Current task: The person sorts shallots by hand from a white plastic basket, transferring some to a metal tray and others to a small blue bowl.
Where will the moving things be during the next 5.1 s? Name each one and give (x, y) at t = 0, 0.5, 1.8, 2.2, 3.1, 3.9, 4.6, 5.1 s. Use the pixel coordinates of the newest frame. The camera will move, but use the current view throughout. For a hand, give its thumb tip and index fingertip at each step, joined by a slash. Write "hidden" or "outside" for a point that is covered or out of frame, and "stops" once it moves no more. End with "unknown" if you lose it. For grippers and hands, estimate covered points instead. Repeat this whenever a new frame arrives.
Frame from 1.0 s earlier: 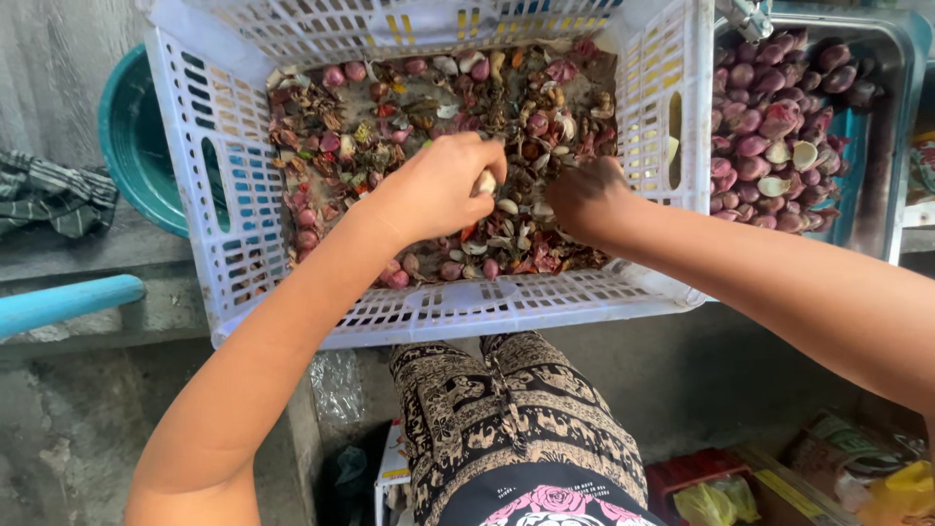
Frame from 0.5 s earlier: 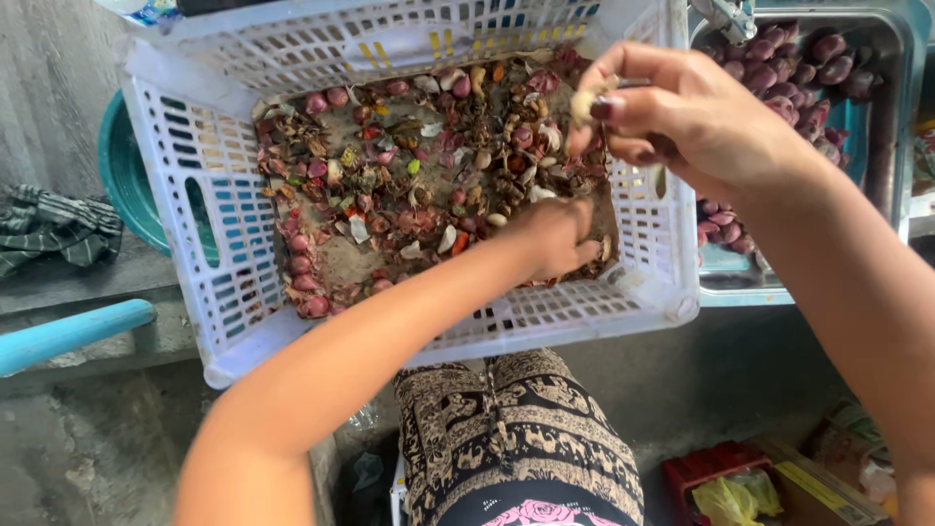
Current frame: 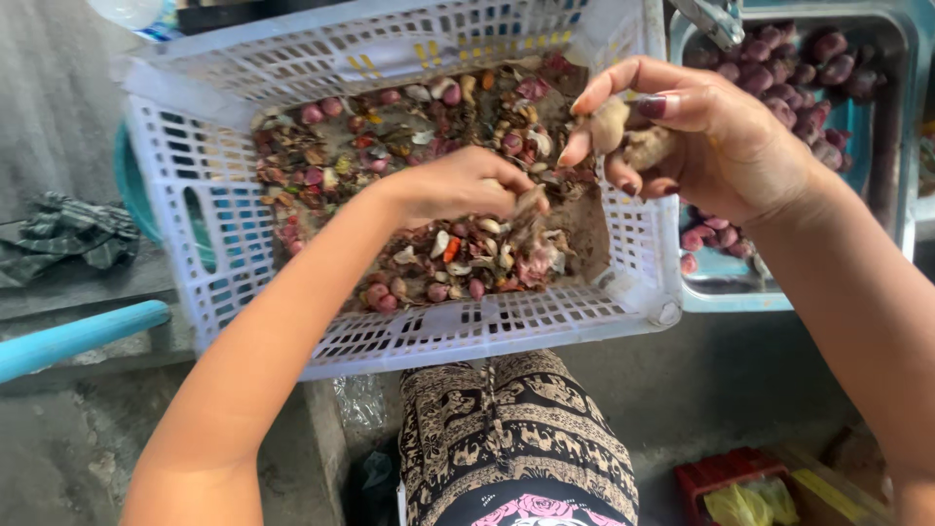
handful of ginger and garlic pieces: (628, 136) hidden (545, 144) (454, 180) (326, 231) (308, 239) (376, 203) (401, 201)
left hand: (504, 217)/(521, 205) (440, 251)/(452, 209) (492, 171)/(500, 166) (490, 172)/(487, 167) (291, 191)/(326, 204) (279, 219)/(300, 213) (349, 179)/(362, 173) (349, 176)/(377, 155)
right hand: (649, 107)/(598, 106) (552, 215)/(541, 210) (519, 108)/(498, 135) (545, 110)/(533, 109) (487, 131)/(482, 120) (491, 101)/(488, 104) (478, 137)/(485, 111) (390, 217)/(332, 230)

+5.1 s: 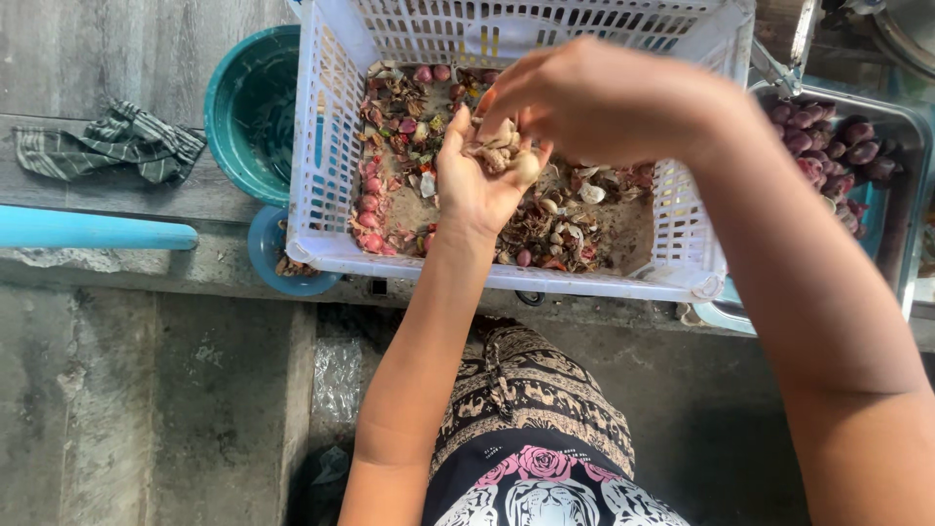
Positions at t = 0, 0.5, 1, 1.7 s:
handful of ginger and garlic pieces: (500, 150) (438, 147) (428, 151) (393, 150)
left hand: (462, 116)/(495, 103) (404, 121)/(424, 103) (393, 122)/(410, 107) (358, 122)/(371, 103)
right hand: (532, 129)/(479, 127) (597, 133)/(593, 123) (579, 113)/(575, 101) (578, 121)/(555, 94)

